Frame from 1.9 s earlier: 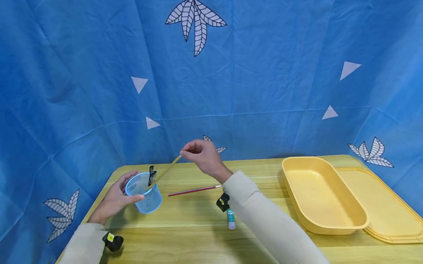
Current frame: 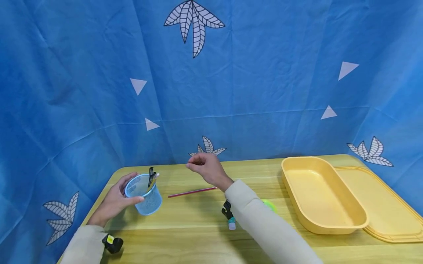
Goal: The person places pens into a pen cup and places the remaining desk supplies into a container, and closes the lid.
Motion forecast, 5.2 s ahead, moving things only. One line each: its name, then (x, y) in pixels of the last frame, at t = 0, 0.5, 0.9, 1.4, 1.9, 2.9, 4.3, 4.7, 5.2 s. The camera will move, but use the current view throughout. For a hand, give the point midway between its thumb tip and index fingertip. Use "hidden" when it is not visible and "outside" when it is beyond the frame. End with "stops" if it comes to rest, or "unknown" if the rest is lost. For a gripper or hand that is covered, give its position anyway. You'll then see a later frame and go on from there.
right hand: (189, 165) (201, 165) (208, 167) (213, 170) (213, 174) (218, 183) (216, 187) (215, 186) (215, 178)

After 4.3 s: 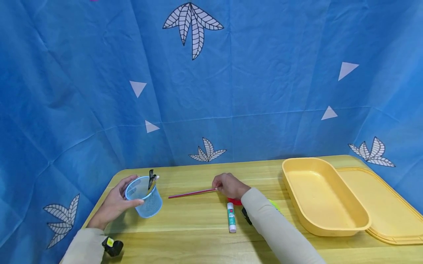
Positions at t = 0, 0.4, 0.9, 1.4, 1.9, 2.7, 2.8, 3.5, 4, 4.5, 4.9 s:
red pencil: (194, 194) (193, 192) (194, 187) (196, 186) (193, 181) (181, 174) (179, 174) (169, 176) (163, 178) (157, 180) (153, 183)
right hand: (217, 189) (215, 187) (215, 179) (215, 173) (213, 168) (204, 158) (203, 158) (192, 157) (181, 159) (171, 162) (163, 167)

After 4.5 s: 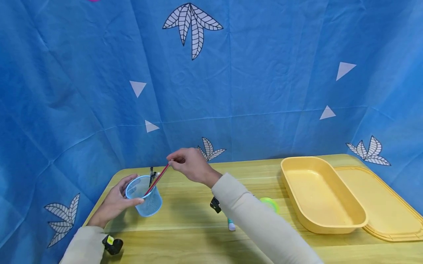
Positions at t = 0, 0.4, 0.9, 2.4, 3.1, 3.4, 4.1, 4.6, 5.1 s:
left hand: (143, 184) (143, 184) (142, 184) (149, 175) (163, 166) (173, 162) (203, 174) (219, 192) (227, 204)
right hand: (171, 161) (163, 166) (161, 169) (219, 165) (256, 174) (269, 175) (300, 181) (320, 185) (339, 189)

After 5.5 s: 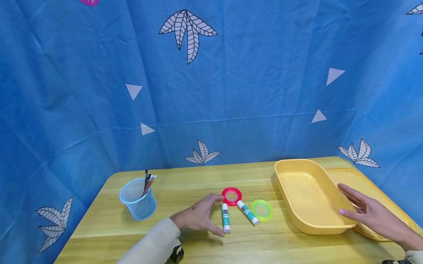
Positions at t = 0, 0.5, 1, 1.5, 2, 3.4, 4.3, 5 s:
white and green glue stick: (225, 218) (226, 216) (225, 216) (228, 213) (237, 208) (275, 197) (292, 200) (328, 210)
left hand: (227, 213) (231, 215) (231, 214) (233, 211) (240, 205) (276, 194) (292, 198) (291, 196)

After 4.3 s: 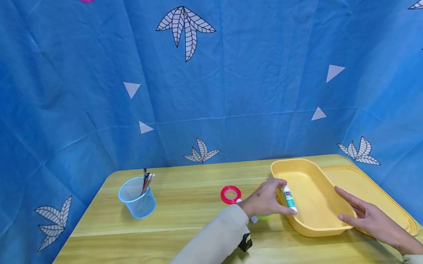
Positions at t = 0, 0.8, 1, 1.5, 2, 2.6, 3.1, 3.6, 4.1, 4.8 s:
white and green glue stick: (290, 199) (328, 208) stops
white and green glue stick: (253, 219) (253, 219) (253, 219) (253, 219) (253, 219) (246, 213) (245, 216) (247, 218) (252, 214) (272, 200)
left hand: (291, 197) (291, 194) (285, 193) (276, 195) (261, 199) (252, 206) (241, 208) (241, 213) (246, 208) (265, 196)

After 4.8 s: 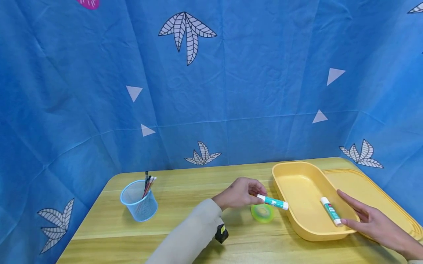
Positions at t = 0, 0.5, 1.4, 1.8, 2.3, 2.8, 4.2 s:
white and green glue stick: (273, 202) (283, 201) (292, 205) stops
green tape roll: (262, 212) (262, 212) (262, 212) (262, 212) (262, 212) (262, 212) (266, 203)
left hand: (266, 198) (276, 199) (288, 196) (281, 197) (273, 201) (268, 206) (268, 201)

